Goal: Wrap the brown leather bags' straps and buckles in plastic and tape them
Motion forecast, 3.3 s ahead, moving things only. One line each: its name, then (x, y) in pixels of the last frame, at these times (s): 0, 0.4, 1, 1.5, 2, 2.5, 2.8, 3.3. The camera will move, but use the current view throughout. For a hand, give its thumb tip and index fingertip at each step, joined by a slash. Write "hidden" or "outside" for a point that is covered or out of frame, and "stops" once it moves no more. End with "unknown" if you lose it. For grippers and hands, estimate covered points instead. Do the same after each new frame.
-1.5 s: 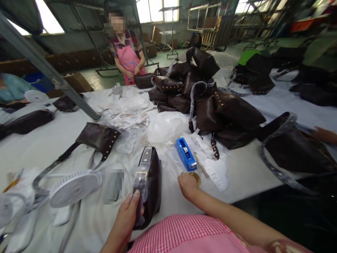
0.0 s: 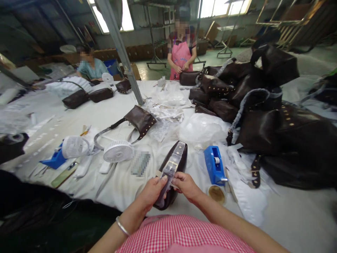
brown leather bag with studded strap: (172, 174) (166, 174) (165, 177) (170, 176) (170, 176) (170, 173) stops
small paper strip: (161, 175) (154, 173) (154, 176) (168, 191) stops
left hand: (167, 176)/(168, 188) (163, 176)/(162, 186) (163, 180)/(161, 191) (168, 196)/(171, 194) (169, 192)/(169, 201) (172, 193)/(171, 202) (172, 192)/(175, 195) (173, 193)/(174, 198)
right hand: (170, 178)/(173, 182) (170, 195)/(165, 188) (167, 188)/(166, 190) (164, 184)/(164, 186) (165, 181)/(161, 180) (168, 185)/(169, 187) (168, 186)/(169, 188) (169, 187)/(171, 190)

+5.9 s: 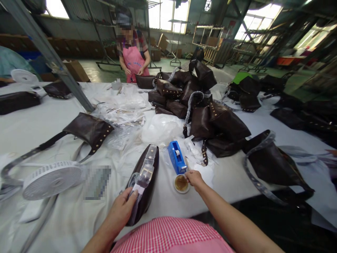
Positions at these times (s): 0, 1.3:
brown leather bag with studded strap: (144, 183) (138, 175)
left hand: (138, 190)/(141, 192) (134, 198)/(135, 197)
right hand: (184, 171)/(185, 174) (136, 190)/(144, 196)

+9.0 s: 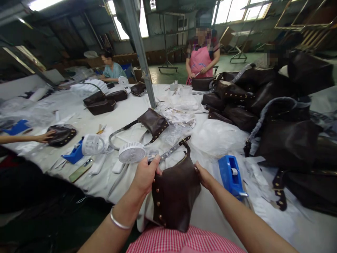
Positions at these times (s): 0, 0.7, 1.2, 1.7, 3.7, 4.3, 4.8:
brown leather bag with studded strap: (176, 192) (164, 176) (174, 174) (193, 164) (195, 160) (184, 157) (192, 150)
left hand: (159, 155)/(160, 160) (109, 143)/(143, 152) (88, 111)/(132, 118) (184, 111)/(183, 113) (184, 155)/(184, 157) (181, 148)/(179, 148) (207, 183)/(213, 174)
right hand: (198, 160)/(190, 164) (214, 161)/(205, 163) (221, 178)/(215, 180) (230, 184)/(226, 181) (245, 166)/(235, 167) (249, 166)/(237, 164) (214, 126)/(214, 132)

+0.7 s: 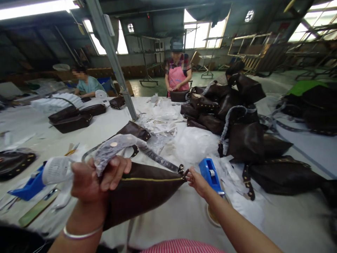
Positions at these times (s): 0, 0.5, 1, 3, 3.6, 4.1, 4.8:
brown leather bag with studded strap: (141, 191) (148, 187) (170, 173) (174, 169) (163, 168) (165, 161) (168, 160)
left hand: (69, 167)/(108, 171) (46, 137)/(100, 138) (158, 125)/(158, 126) (166, 165)/(166, 168) (162, 159)/(161, 159) (178, 190)/(186, 180) (184, 172)/(183, 174)
right hand: (192, 167)/(185, 170) (197, 183)/(193, 186) (202, 186)/(200, 184) (207, 168)/(202, 170) (205, 167)/(201, 167) (181, 136)/(183, 141) (179, 167)/(178, 171)

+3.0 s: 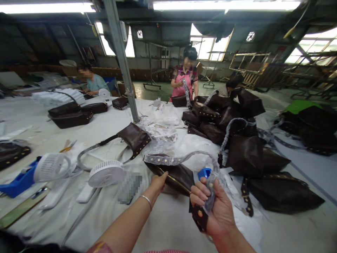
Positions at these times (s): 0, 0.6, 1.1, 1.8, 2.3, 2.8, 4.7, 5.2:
brown leather bag with studded strap: (175, 177) (165, 175) (171, 169) (172, 168) (173, 168) (172, 168) (168, 176) (161, 182)
left hand: (166, 172)/(166, 175) (163, 165)/(161, 165) (184, 201)/(190, 190) (188, 182)/(186, 184) (177, 172)/(183, 186) (196, 202)/(192, 202) unknown
right hand: (213, 180)/(207, 182) (214, 180)/(207, 178) (188, 145)/(189, 150) (184, 176)/(182, 180) (191, 164)/(187, 173) (188, 168)/(187, 178) (174, 156)/(163, 160) (159, 147)/(159, 151)

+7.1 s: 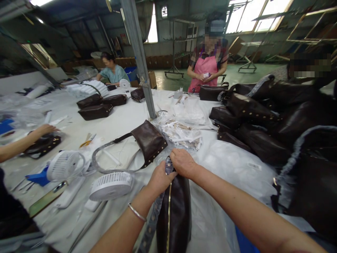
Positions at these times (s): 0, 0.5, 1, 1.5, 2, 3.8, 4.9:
brown leather bag with studded strap: (174, 211) (172, 206) (173, 202) (174, 202) (174, 202) (172, 215) (170, 228)
left hand: (176, 173)/(171, 168) (171, 165)/(168, 158) (168, 161)/(165, 157) (168, 161)/(167, 158) (169, 161)/(169, 156) (150, 235)/(145, 239) outside
right hand: (173, 161)/(171, 161) (172, 157)/(170, 159) (175, 157)/(172, 154) (171, 160)/(165, 161) (172, 160)/(168, 159) (174, 159)/(167, 156) (167, 168)/(161, 165)

